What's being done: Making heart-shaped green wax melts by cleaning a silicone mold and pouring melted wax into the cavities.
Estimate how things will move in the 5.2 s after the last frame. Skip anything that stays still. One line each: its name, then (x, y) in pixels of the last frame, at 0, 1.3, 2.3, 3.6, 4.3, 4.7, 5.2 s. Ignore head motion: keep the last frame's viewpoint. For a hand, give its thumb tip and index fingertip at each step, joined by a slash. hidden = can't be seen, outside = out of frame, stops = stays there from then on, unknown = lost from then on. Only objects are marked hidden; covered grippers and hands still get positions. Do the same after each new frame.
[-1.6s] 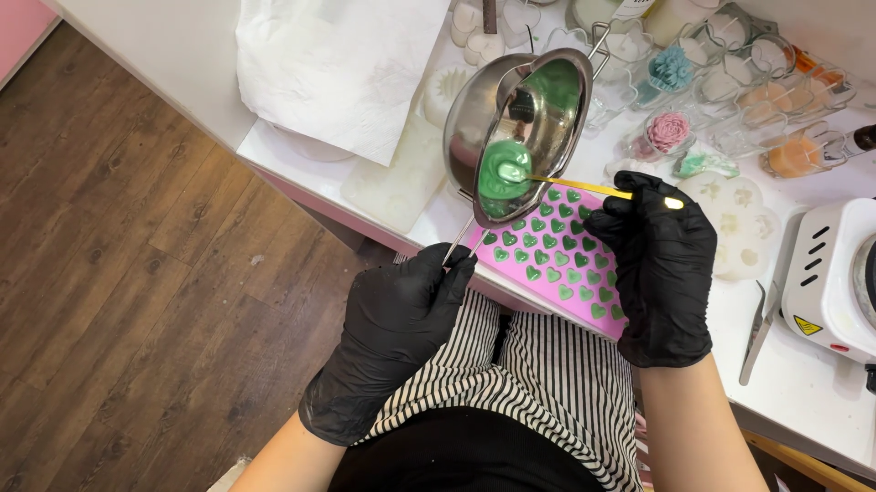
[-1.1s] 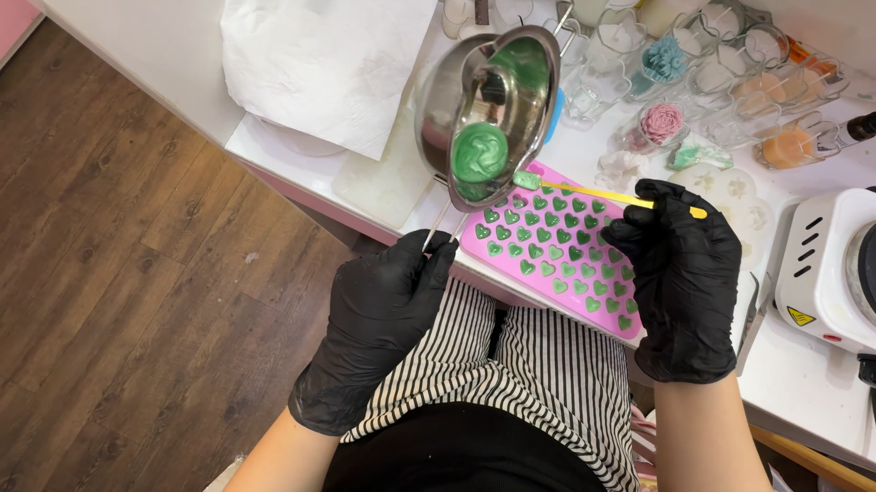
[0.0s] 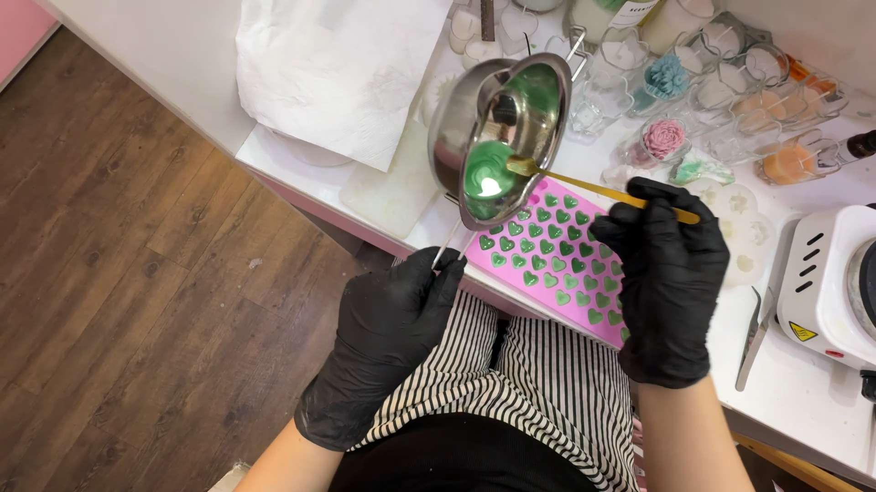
stainless steel melting pot: (501, 138) (485, 122) (489, 133) (473, 117) (489, 132) (496, 132) (480, 124)
long gold spoon: (602, 191) (615, 224) (582, 171) (610, 203) (582, 169) (575, 182) (601, 198)
left hand: (458, 266)/(450, 257) (447, 256)/(439, 246) (449, 265)/(442, 253) (437, 254)/(430, 242) (448, 265)/(442, 252) (453, 265)/(446, 252) (442, 258)/(437, 244)
right hand: (652, 209)/(641, 190) (669, 236)/(660, 220) (635, 179)/(624, 162) (661, 211)/(655, 195) (633, 179)/(622, 161) (637, 185)/(612, 174) (665, 203)/(645, 190)

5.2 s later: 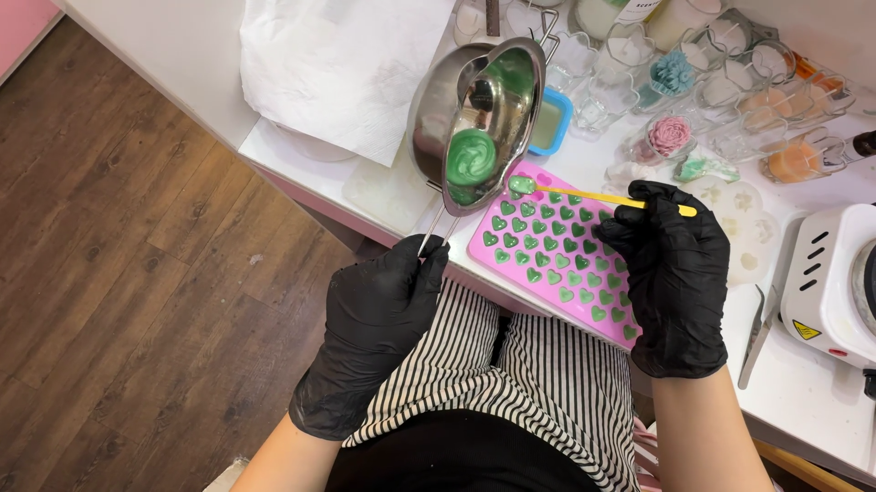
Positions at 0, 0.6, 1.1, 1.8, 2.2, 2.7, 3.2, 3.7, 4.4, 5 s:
stainless steel melting pot: (480, 123) (481, 122) (491, 130) (484, 122) (480, 125) (488, 132) (525, 150) (519, 141) (494, 125) (530, 144)
long gold spoon: (602, 198) (613, 202) (593, 173) (608, 199) (612, 207) (616, 189) (593, 192) (618, 201) (628, 211) (607, 191)
left hand: (442, 259)/(436, 244) (441, 258)/(437, 243) (450, 260)/(443, 248) (444, 258)/(439, 243) (441, 258)/(435, 245) (447, 263)/(440, 249) (472, 279)/(467, 264) (473, 270)/(466, 259) (451, 261)/(444, 244) (477, 274)/(469, 259)
right hand: (667, 204)/(646, 190) (663, 211)/(656, 194) (649, 183)/(637, 166) (673, 206)/(653, 192) (660, 219)/(657, 201) (643, 212)/(646, 188) (651, 197)/(633, 182) (664, 214)/(659, 196) (677, 223)/(674, 206) (659, 202)/(649, 184)

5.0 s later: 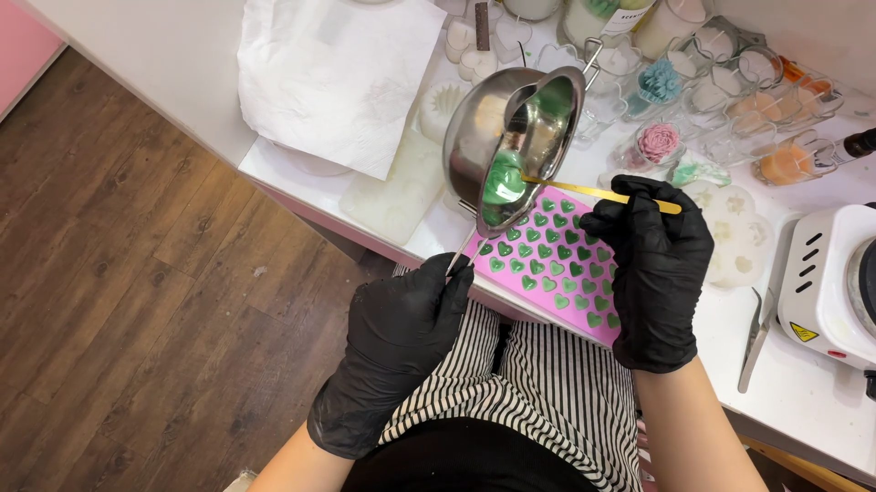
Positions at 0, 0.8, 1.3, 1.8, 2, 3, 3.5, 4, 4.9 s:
stainless steel melting pot: (513, 148) (489, 134) (493, 137) (515, 148) (511, 145) (477, 130) (479, 130) (505, 137) (481, 123)
long gold spoon: (591, 191) (618, 211) (617, 208) (587, 192) (590, 194) (615, 209) (604, 197) (587, 180) (609, 198)
left hand: (465, 276)/(457, 261) (452, 266)/(446, 249) (455, 266)/(450, 252) (470, 273)/(462, 261) (468, 273)/(461, 260) (444, 262)/(435, 248) (444, 261)/(438, 247) (460, 270)/(453, 256) (444, 256)/(438, 242)
right hand: (642, 201)/(632, 184) (678, 220)/(662, 205) (675, 217)/(662, 202) (639, 199)/(625, 184) (650, 203)/(631, 190) (673, 218)/(656, 205) (649, 207)/(645, 189) (641, 188)/(628, 172) (664, 204)/(650, 191)

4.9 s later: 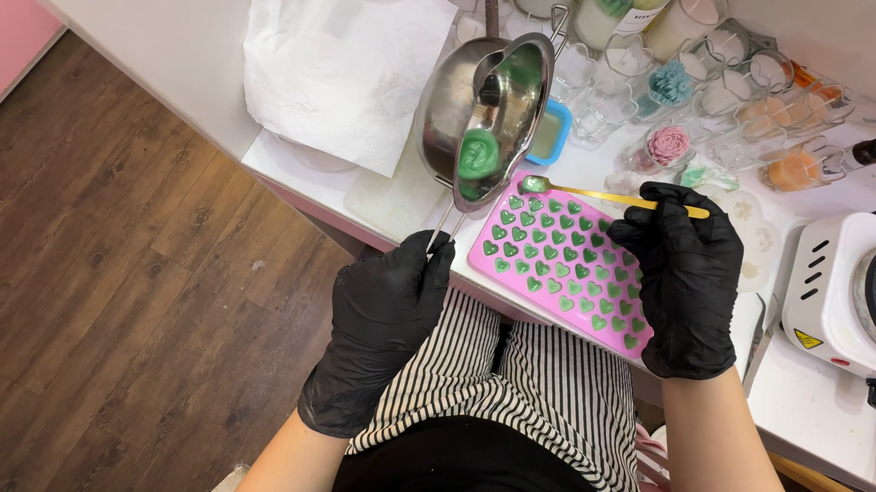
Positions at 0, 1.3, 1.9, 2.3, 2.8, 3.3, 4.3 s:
stainless steel melting pot: (487, 119) (498, 126) (482, 116) (492, 123) (494, 124) (493, 119) (539, 143)
long gold spoon: (615, 198) (590, 184) (610, 199) (606, 175) (598, 185) (620, 204) (610, 198)
left hand: (447, 253)/(441, 239) (455, 258)/(448, 243) (443, 250)/(438, 236) (452, 255)/(445, 243) (454, 255)/(446, 242) (452, 253)/(445, 241) (484, 273)/(477, 256)
right hand: (671, 205)/(656, 192) (651, 192)/(633, 178) (660, 210)/(656, 191) (661, 190)/(648, 174) (664, 195)/(642, 180) (669, 217)/(666, 199) (676, 210)/(654, 195)

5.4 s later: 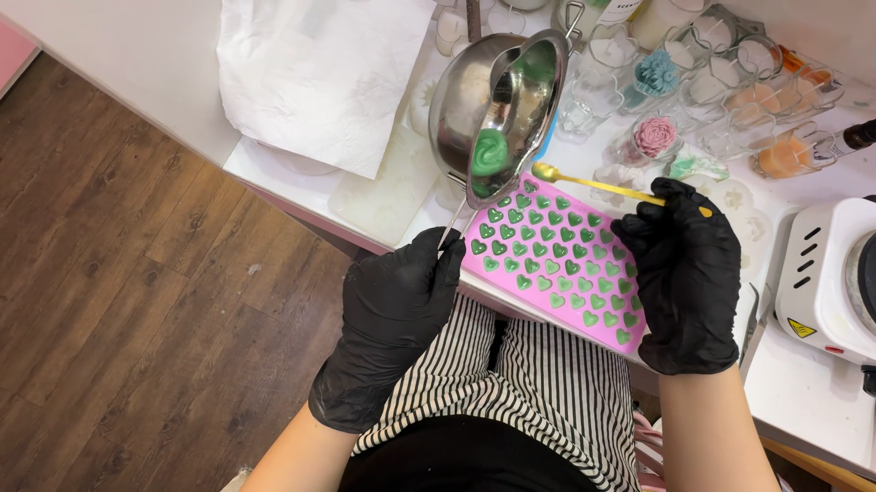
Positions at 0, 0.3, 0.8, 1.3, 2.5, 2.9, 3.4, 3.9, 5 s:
stainless steel melting pot: (498, 115) (523, 126) (523, 122) (497, 105) (519, 127) (493, 109) (486, 112) (493, 124) outside
long gold spoon: (621, 191) (608, 175) (605, 188) (620, 201) (595, 182) (620, 193) (625, 202) (590, 164) outside
left hand: (459, 249)/(452, 238) (474, 261)/(467, 246) (475, 257)/(470, 243) (459, 242)/(456, 230) (468, 260)/(460, 246) (454, 247)/(449, 233) (449, 251)/(442, 232) (452, 257)/(447, 243) (838, 374)/(822, 395)
right hand: (684, 202)/(668, 186) (661, 188)/(649, 170) (669, 199)/(649, 184) (676, 211)/(665, 195) (656, 190)/(636, 177) (682, 203)/(663, 189) (668, 215)/(663, 199) (641, 174)/(633, 157) outside

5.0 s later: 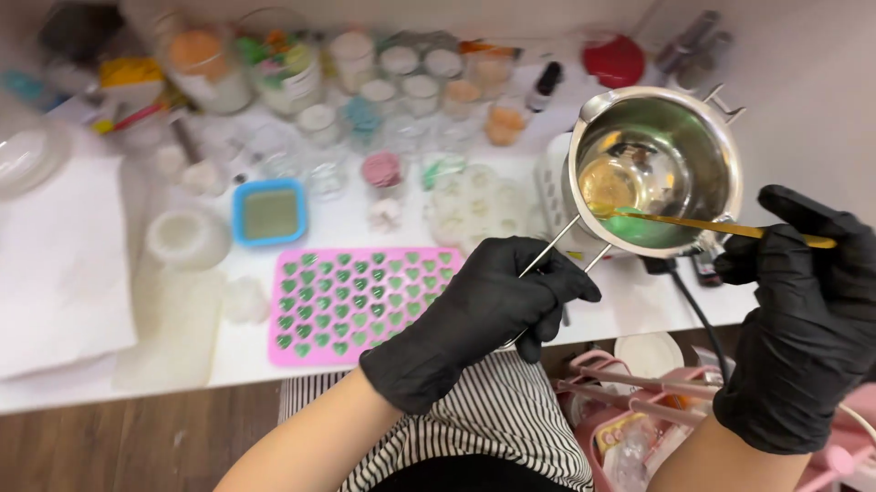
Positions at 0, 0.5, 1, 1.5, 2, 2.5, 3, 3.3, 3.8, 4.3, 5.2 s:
stainless steel melting pot: (654, 172) (671, 156) (648, 182) stops
long gold spoon: (712, 225) (696, 185) (696, 185) (696, 185) (696, 185) (696, 185) (696, 185) (704, 159) (757, 155) outside outside
clear glass jar: hidden hidden outside outside outside (655, 83) (707, 88) (690, 58) (624, 79) (633, 114) (644, 121)
left hand: (577, 279)/(585, 298) (607, 236)/(619, 255) (461, 190)/(497, 175) (375, 178)/(406, 157) (285, 22)/outside (605, 20)/(627, 6) (698, 175)/(755, 46) (695, 110)/outside (568, 8)/(603, 32) (567, 34)/(596, 61) (578, 37)/(601, 52)
right hand: (779, 236)/(776, 212) (807, 262)/(811, 230) (754, 99)/(753, 58) outside (521, 53)/(498, 1) (807, 170)/(822, 146) (718, 207)/(748, 184) (722, 199)/(734, 185) (763, 217)/(752, 200) (821, 144)/(833, 139) (816, 130)/(844, 125)

